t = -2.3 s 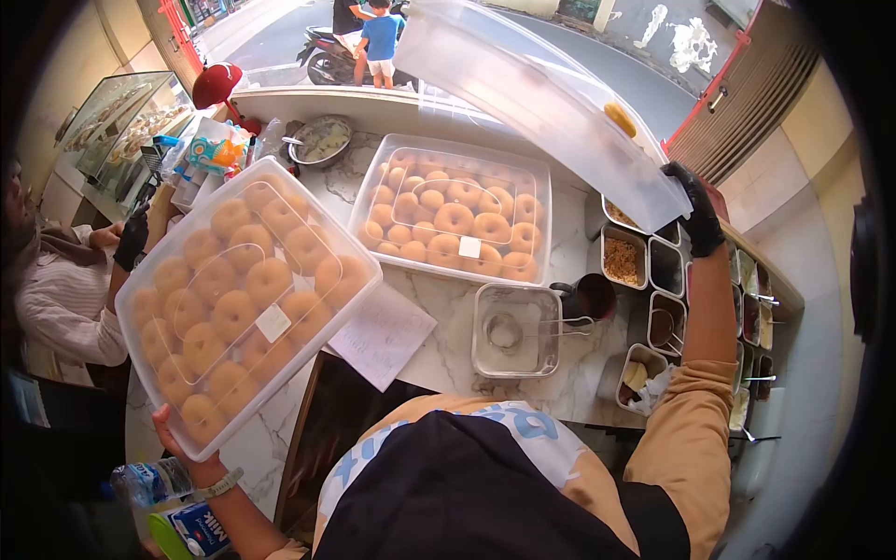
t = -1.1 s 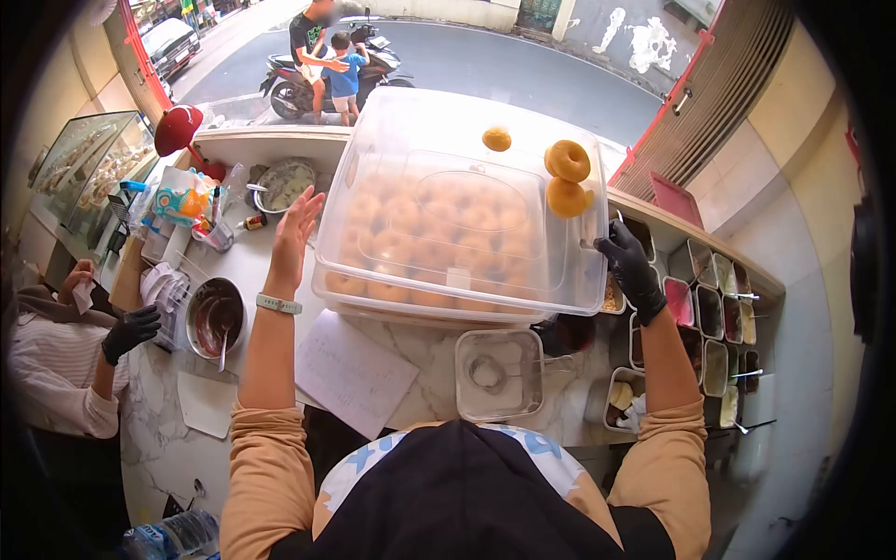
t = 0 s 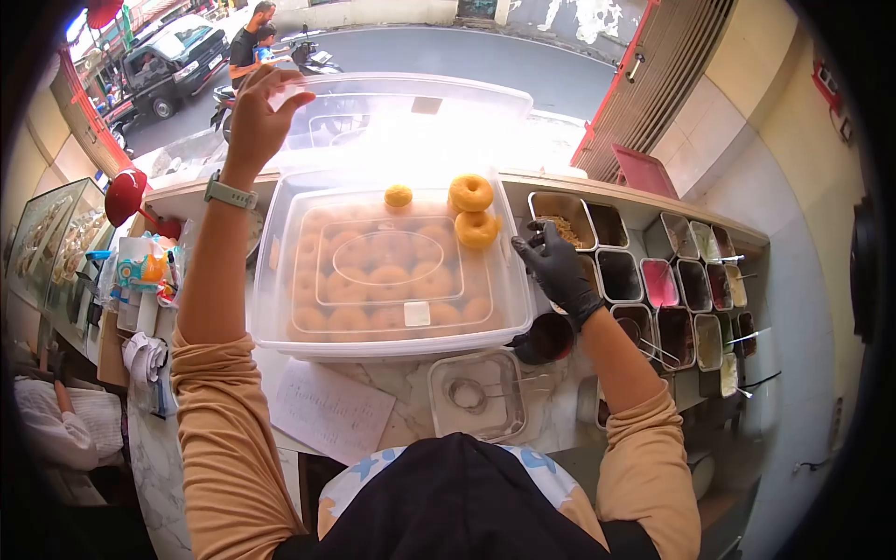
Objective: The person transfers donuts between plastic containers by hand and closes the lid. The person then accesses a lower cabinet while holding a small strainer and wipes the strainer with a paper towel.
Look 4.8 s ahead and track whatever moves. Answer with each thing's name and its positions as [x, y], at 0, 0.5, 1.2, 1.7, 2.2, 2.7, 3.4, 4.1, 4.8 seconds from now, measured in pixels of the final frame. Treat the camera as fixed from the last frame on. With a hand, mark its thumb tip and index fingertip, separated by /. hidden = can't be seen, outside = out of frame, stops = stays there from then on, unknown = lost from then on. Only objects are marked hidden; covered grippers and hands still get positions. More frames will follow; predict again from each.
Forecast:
large translucent plastic lid: [399, 119] [370, 155] [391, 257] [390, 253] [395, 259] stops
square steel sugar pan: [476, 396] [476, 396] [476, 396] [476, 396] [476, 396] [471, 397] [503, 443] [508, 451] [509, 453]
small metal strainer: [469, 395] [469, 395] [469, 395] [469, 395] [469, 395] [458, 400] [487, 423] [477, 441] [477, 442]
left hand: [309, 95]/[298, 79] [160, 263]/[163, 241] [295, 351]/[302, 331] [289, 348]/[296, 330] [356, 404]/[338, 383] [447, 435]/[436, 401] [496, 492]/[466, 463] [500, 498]/[472, 470] [500, 501]/[473, 472]
right hand: [520, 243]/[533, 231] [631, 149]/[569, 146] [518, 224]/[518, 229] [509, 224]/[512, 229] [563, 368]/[563, 360] [495, 410]/[502, 410] [531, 441]/[526, 437] [541, 468]/[527, 476] [543, 472]/[527, 478]

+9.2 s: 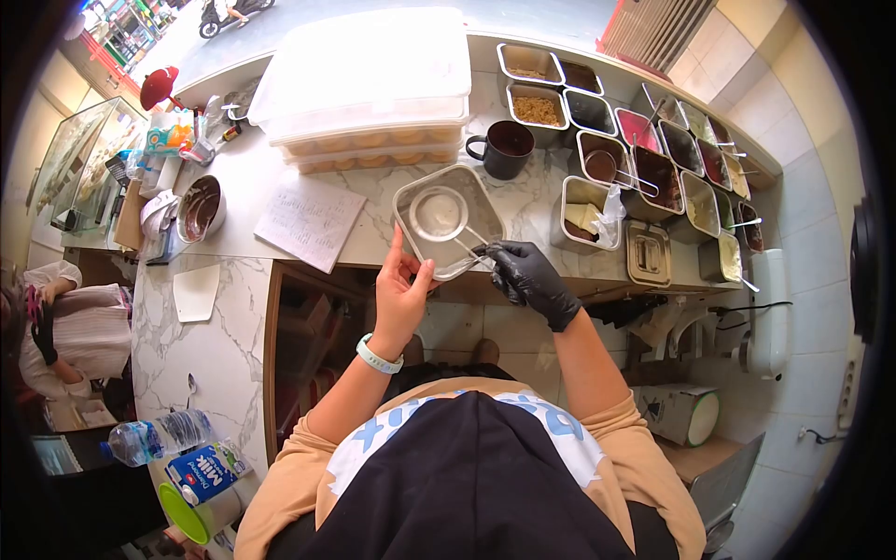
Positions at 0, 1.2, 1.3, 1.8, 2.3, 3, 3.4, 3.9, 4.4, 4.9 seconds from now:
square steel sugar pan: [449, 223] [443, 217] [444, 216] [438, 215] [440, 200] stops
small metal strainer: [438, 214] [441, 204] [430, 214] [426, 215] [430, 200] [435, 195] [435, 181] [416, 184] [435, 175] [415, 174]
left hand: [432, 263]/[401, 226] [427, 258]/[398, 224] [428, 258]/[398, 224] [420, 254]/[392, 225] [405, 247]/[392, 235] [369, 434]/[388, 439] [312, 415]/[263, 420] [279, 471]/[214, 517] [253, 351]/[175, 375] [185, 264]/[139, 271]
right hand: [494, 246]/[478, 251] [489, 244]/[474, 251] [489, 244]/[473, 251] [488, 241]/[473, 249] [491, 230]/[476, 235] [497, 219]/[487, 220] [512, 218]/[487, 205] [492, 209]/[462, 205] [492, 195]/[484, 205] [460, 199]/[470, 222]

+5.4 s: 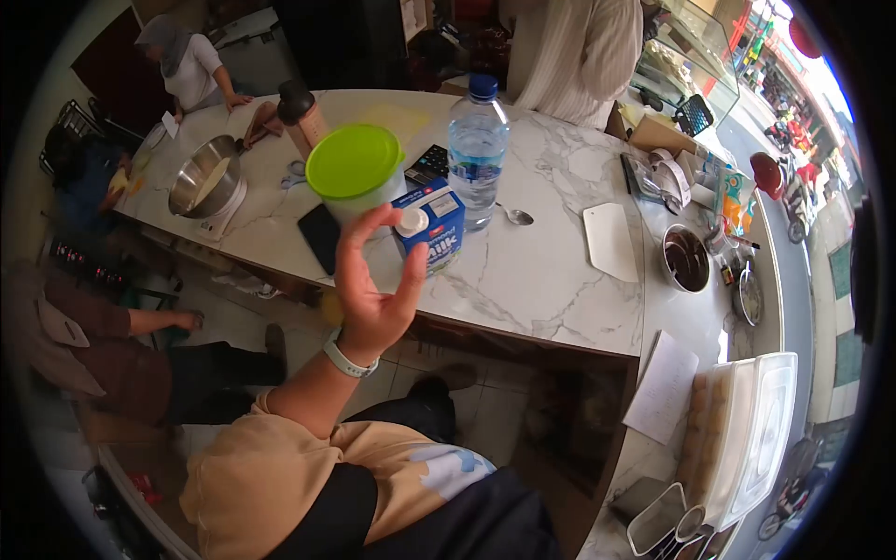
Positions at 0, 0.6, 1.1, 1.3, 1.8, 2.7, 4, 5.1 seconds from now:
small metal strainer: [690, 524] [682, 501] [670, 470] [675, 487] [676, 514] [675, 541] outside outside
pink cloth: [263, 123] [263, 123] [266, 123] [267, 98] outside [572, 320] outside outside
left hand: [421, 249]/[390, 207] [285, 139]/[278, 140] [286, 128]/[278, 129] [261, 79]/[259, 81] outside [584, 293]/[595, 251] outside outside
right hand: [656, 467]/[645, 474] [595, 357]/[591, 364] [588, 351]/[588, 354] [591, 361]/[594, 362] [652, 555]/[664, 548] outside outside outside

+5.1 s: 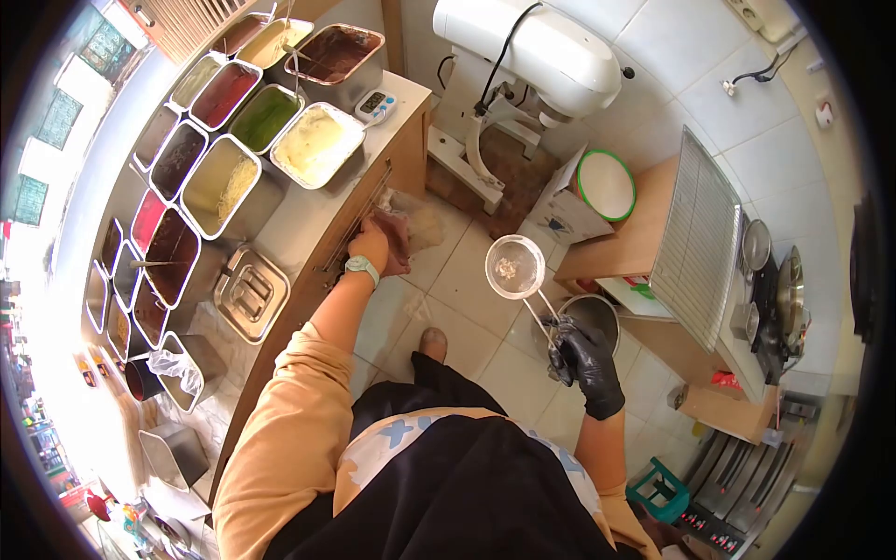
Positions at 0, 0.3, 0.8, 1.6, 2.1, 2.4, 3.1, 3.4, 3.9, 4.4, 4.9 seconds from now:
small metal strainer: [515, 267] [513, 270] [530, 277] [548, 281] [570, 296] [595, 327] [613, 463] [629, 492] [617, 516] [629, 487] [623, 471]
pink cloth: [392, 241] [395, 244] [384, 254] [384, 258] [384, 258] [384, 258] [384, 258] hidden hidden hidden hidden
small clear plastic bag: [417, 221] [417, 221] [415, 224] [414, 224] [407, 229] [444, 237] [496, 365] [526, 370] [569, 356] [619, 307] [628, 292]
left hand: [376, 241]/[369, 223] [393, 247]/[387, 214] [400, 219]/[390, 221] [394, 201]/[397, 208] [391, 196]/[397, 201] [435, 210]/[437, 224] [521, 353]/[508, 341] [545, 373]/[531, 372] [589, 353]/[584, 354] [634, 306]/[629, 300] [648, 287]/[648, 281]
right hand: [567, 329]/[546, 324] [566, 332]/[544, 325] [575, 336]/[555, 329] [588, 340]/[569, 334] [596, 356]/[578, 350] [607, 388]/[590, 378] [593, 504]/[585, 496] [602, 526]/[600, 515] [591, 546]/[591, 534] [617, 511]/[613, 502] [615, 486]/[616, 483]

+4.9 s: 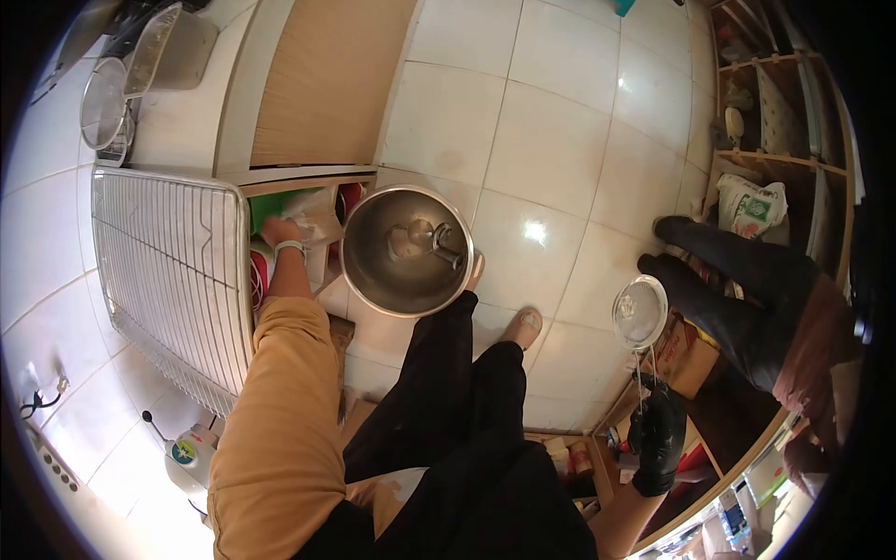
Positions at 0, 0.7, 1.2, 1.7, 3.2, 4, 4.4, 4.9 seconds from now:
small metal strainer: [640, 311] [621, 304] [646, 318] [643, 323] [645, 329] [664, 346] [664, 358] [677, 364]
small clear plastic bag: [316, 220] [319, 216] [322, 253] [335, 212] [234, 284] stops
left hand: [288, 218]/[280, 221] [298, 218]/[294, 216] [289, 241]/[273, 229] [302, 208]/[300, 203] [236, 315]/[226, 320] [240, 290]/[218, 301] [252, 276]/[225, 281] [262, 302]/[228, 299]
right hand: [645, 409]/[644, 391] [638, 395]/[629, 378] [654, 408]/[643, 392] [640, 415]/[647, 396] [638, 424]/[651, 400] [667, 429]/[667, 407] [665, 435]/[662, 422] [659, 449]/[660, 441]

